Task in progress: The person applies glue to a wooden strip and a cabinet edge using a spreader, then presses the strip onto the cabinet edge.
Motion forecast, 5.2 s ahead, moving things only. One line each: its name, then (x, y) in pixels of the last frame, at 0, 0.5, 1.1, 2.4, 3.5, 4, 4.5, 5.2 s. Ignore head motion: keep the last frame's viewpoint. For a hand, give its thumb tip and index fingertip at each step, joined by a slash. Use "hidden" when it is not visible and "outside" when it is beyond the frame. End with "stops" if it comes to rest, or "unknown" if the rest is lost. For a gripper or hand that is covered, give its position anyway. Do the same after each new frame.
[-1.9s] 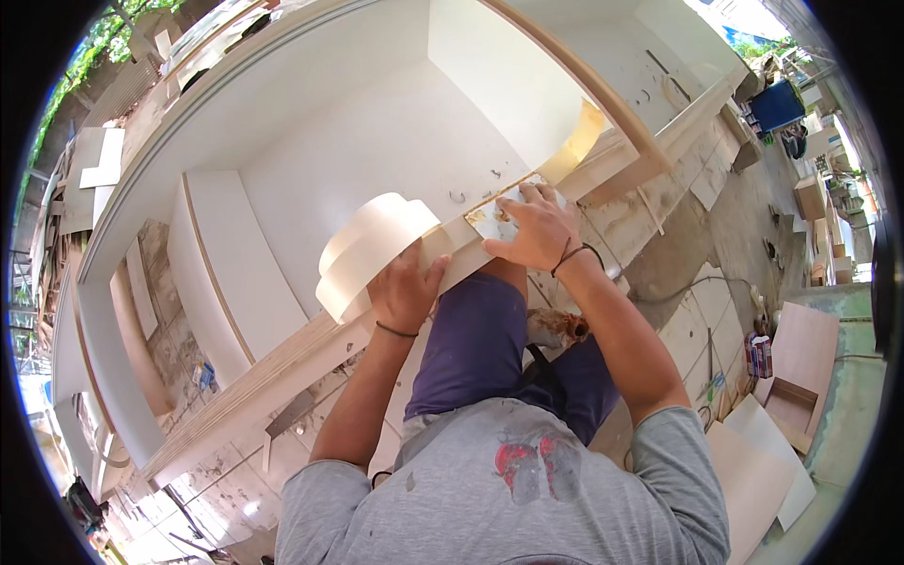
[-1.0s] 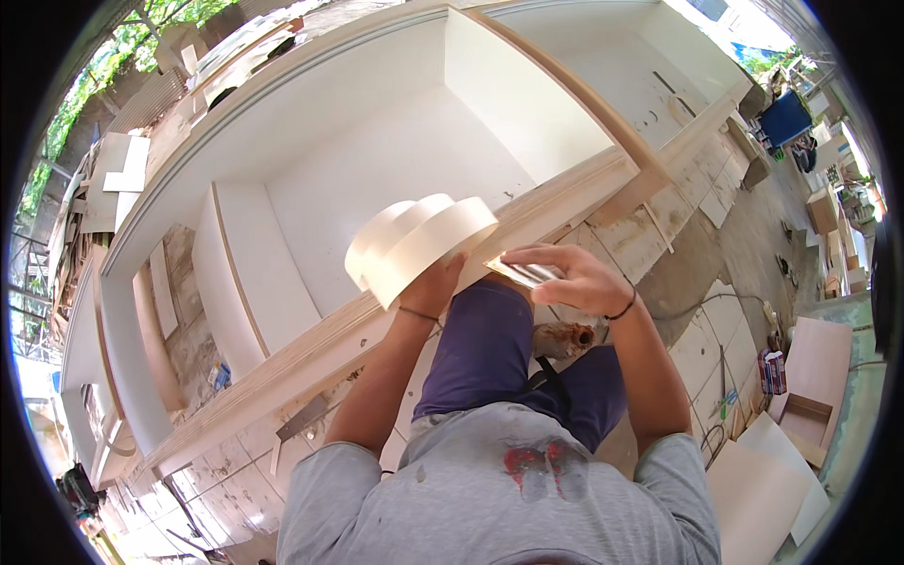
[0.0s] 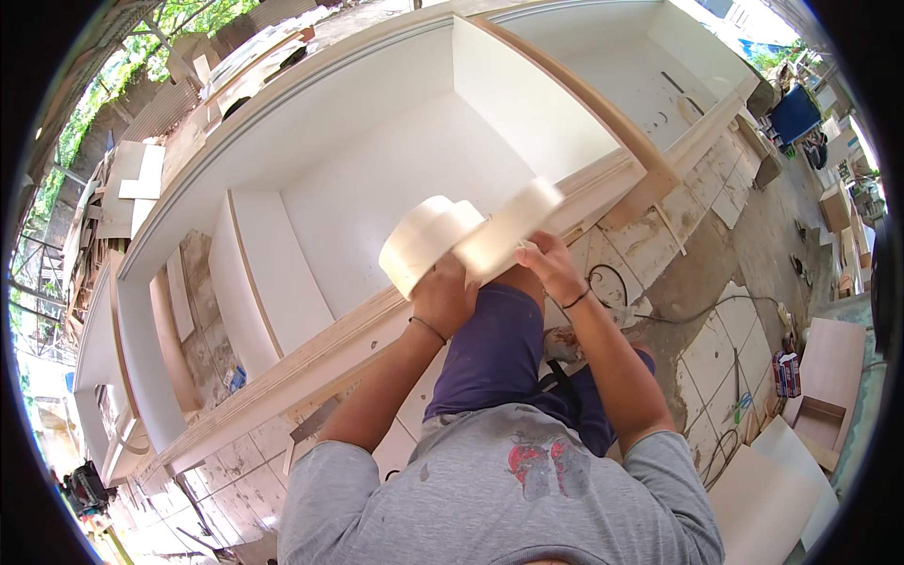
coiled wood veneer strip: (449, 237) (436, 264) (442, 263) (444, 264) (454, 255) (456, 256) (459, 254) (453, 222)
white glue-stained spreader: (523, 246) (503, 245) (507, 244) (509, 235) (520, 246) (539, 235) (537, 237) (516, 215)
left hand: (474, 291)/(460, 270) (434, 285)/(416, 261) (445, 284)/(427, 261) (456, 280)/(433, 261) (453, 278)/(432, 261) (451, 279)/(430, 261) (452, 279)/(431, 259) (470, 265)/(448, 245)
right hand: (515, 253)/(504, 230) (496, 265)/(497, 232) (496, 275)/(508, 232) (498, 266)/(511, 224) (509, 280)/(522, 240) (528, 269)/(537, 227) (526, 270)/(537, 231) (511, 223)/(503, 213)

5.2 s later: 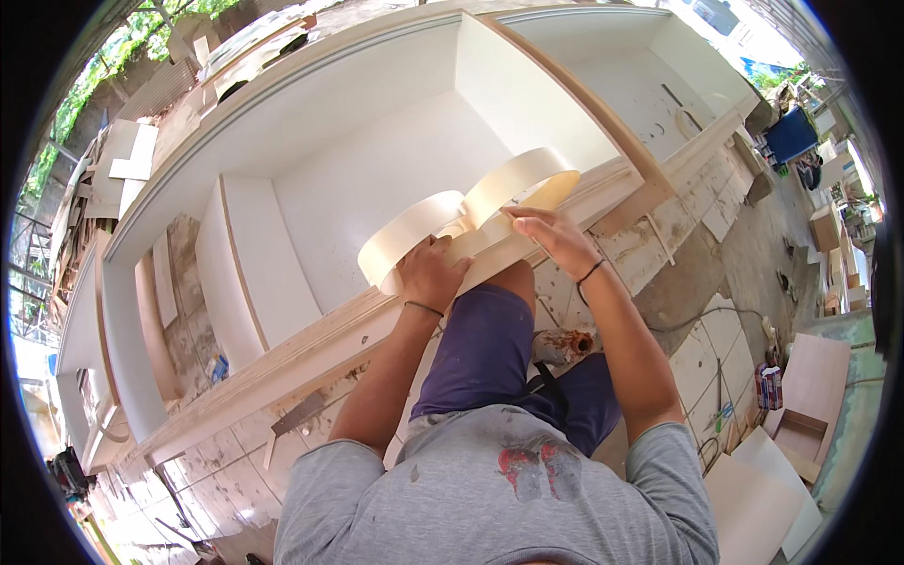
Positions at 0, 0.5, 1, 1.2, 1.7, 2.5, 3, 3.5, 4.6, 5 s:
coiled wood veneer strip: (455, 219) (419, 271) (436, 263) (440, 262) (439, 263) (443, 260) (445, 258) hidden (441, 257) (444, 257)
white glue-stained spreader: (520, 216) (485, 248) (501, 241) (501, 239) (503, 235) (514, 240) (518, 249) (538, 232) (494, 244) (496, 236)
left hand: (469, 263)/(448, 241) (393, 309)/(370, 287) (421, 294)/(399, 268) stops
right hand: (515, 223)/(506, 213) (478, 275)/(489, 239) (488, 270)/(505, 228) (488, 270)/(505, 227) (491, 265)/(506, 224) (505, 271)/(519, 232) (511, 277)/(525, 241) (527, 263)/(540, 224) (480, 269)/(495, 233) (482, 267)/(498, 228)

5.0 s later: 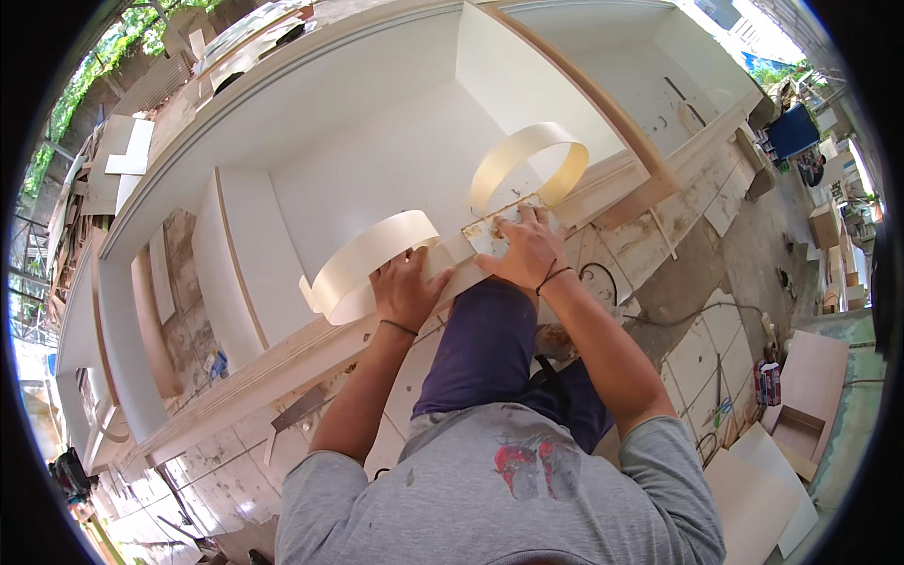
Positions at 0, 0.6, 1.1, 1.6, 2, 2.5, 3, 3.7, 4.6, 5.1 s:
coiled wood veneer strip: (444, 251) (451, 250) (418, 230) (387, 179) (385, 236) (390, 249) stops
white glue-stained spreader: (497, 230) (512, 246) (537, 255) (645, 281) (671, 329) (663, 355) (669, 364) (675, 377) (646, 369) (630, 366)
rag-wrapped glue bottle: (554, 342) (554, 342) (554, 342) (554, 342) (554, 342) (554, 342) (554, 342) (561, 315) (628, 296) (619, 294)
left hand: (447, 272)/(424, 250) (445, 272)/(421, 249) (441, 269)/(415, 249) (424, 221)/(407, 232) (408, 237)/(400, 241) (365, 234)/(366, 228) (549, 361)/(515, 309) (568, 332)/(547, 298) (628, 310)/(616, 274) (618, 309)/(596, 272)
right hand: (483, 262)/(499, 222) (502, 276)/(515, 238) (538, 279)/(534, 245) (702, 285)/(670, 253) (719, 343)/(690, 303) (707, 373)/(684, 329) (704, 394)/(680, 353) (692, 401)/(684, 372) (652, 386)/(653, 349) (634, 383)/(639, 339)

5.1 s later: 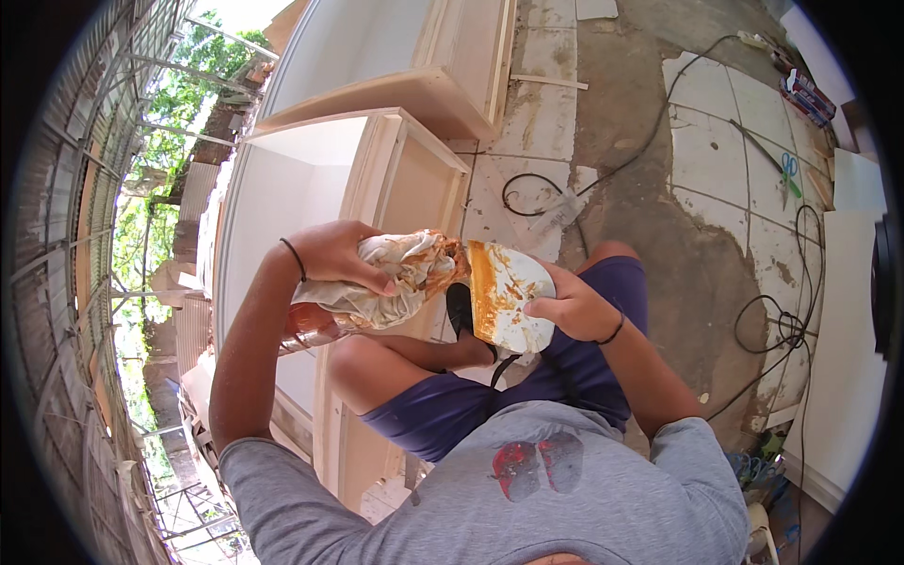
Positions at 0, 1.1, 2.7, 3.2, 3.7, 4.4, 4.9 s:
coiled wood veneer strip: (339, 338) (339, 338) (339, 338) (339, 338) (339, 338) (357, 305) (284, 305)
white glue-stained spreader: (510, 297) (539, 226) (577, 210) (592, 197) (596, 249) (597, 273) (597, 258)
rag-wrapped glue bottle: (374, 285) (408, 274) (466, 270) (430, 273) stops
left hand: (388, 294)/(385, 264) (420, 286)/(423, 244) (454, 296)/(445, 269) (340, 352)/(339, 345) (395, 356)/(397, 355) (401, 317)/(398, 314) (338, 291)/(331, 285)
right hand: (528, 311)/(504, 258) (553, 255)/(540, 193) (644, 197)/(575, 181) (617, 195)/(606, 168) (605, 265)/(624, 213) (596, 301)/(635, 242) (625, 287)/(628, 237)

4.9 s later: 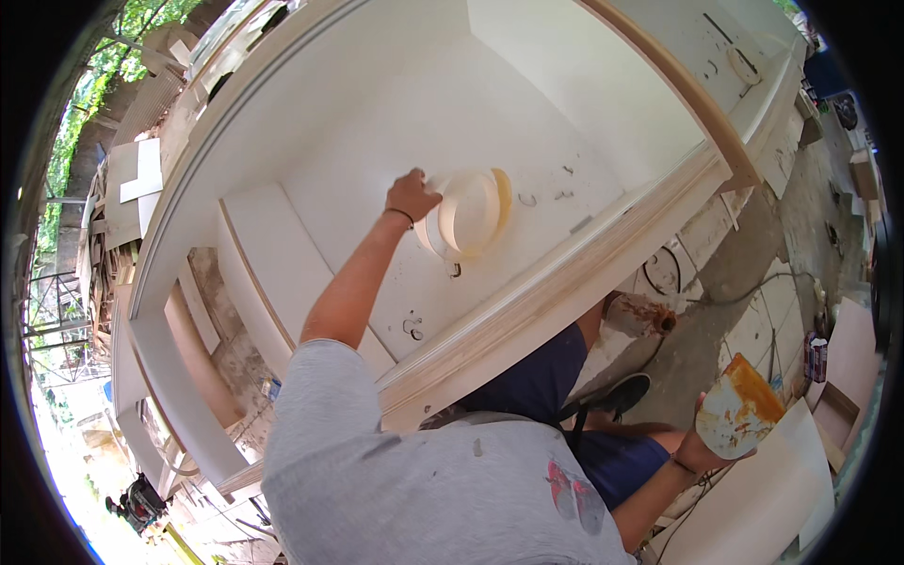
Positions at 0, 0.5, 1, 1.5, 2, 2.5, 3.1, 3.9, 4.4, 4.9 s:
coiled wood veneer strip: (463, 213) (504, 109) (487, 167) (488, 136) (503, 124) (550, 137) (570, 199) (606, 302) (500, 218) (479, 185)
white glue-stained spreader: (739, 408) (708, 348) (691, 329) (677, 329) (664, 328) (639, 319) (660, 243) (752, 260) (743, 252) (733, 302)
left hand: (434, 195)/(424, 179) (425, 107)/(422, 69) (478, 124)/(444, 110) (463, 100)/(426, 100) (420, 117)/(419, 112) (498, 122)/(463, 105) (479, 160)/(466, 141) (384, 223)/(383, 180) (524, 252)/(548, 250) (545, 221)/(519, 226)
right hand: (758, 448)/(754, 408) (755, 400)/(738, 321) (752, 375)/(718, 299) unknown

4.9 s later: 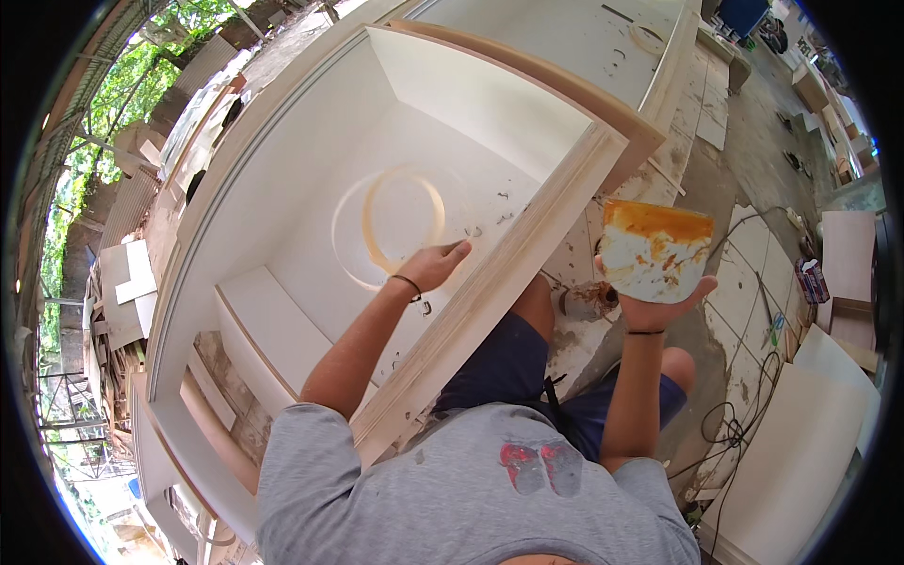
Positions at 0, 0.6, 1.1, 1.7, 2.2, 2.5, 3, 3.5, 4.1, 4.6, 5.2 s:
coiled wood veneer strip: (393, 229) (456, 227) (468, 269) (482, 282) (485, 283) (487, 280) (488, 276) (487, 279) (482, 290) (482, 289) (456, 282)
white glue-stained spreader: (655, 251) (595, 245) (547, 254) (531, 258) (531, 254) (533, 248) (537, 245) (542, 252) (548, 260) (549, 263) (537, 276)
left hand: (469, 244)/(458, 256) (478, 273)/(457, 249) (479, 287)/(458, 261) (493, 303)/(467, 283) (496, 298)/(470, 283) (496, 297)/(470, 281) (496, 297)/(470, 280) (498, 299)/(471, 278) (467, 335)/(441, 309) (468, 329)/(443, 308) (472, 324)/(448, 303)
right hand: (716, 288)/(674, 223) (641, 269)/(600, 224) (542, 280)/(539, 230) (528, 305)/(525, 252) (531, 302)/(527, 247) (530, 293)/(528, 240) (540, 293)/(532, 240) unknown

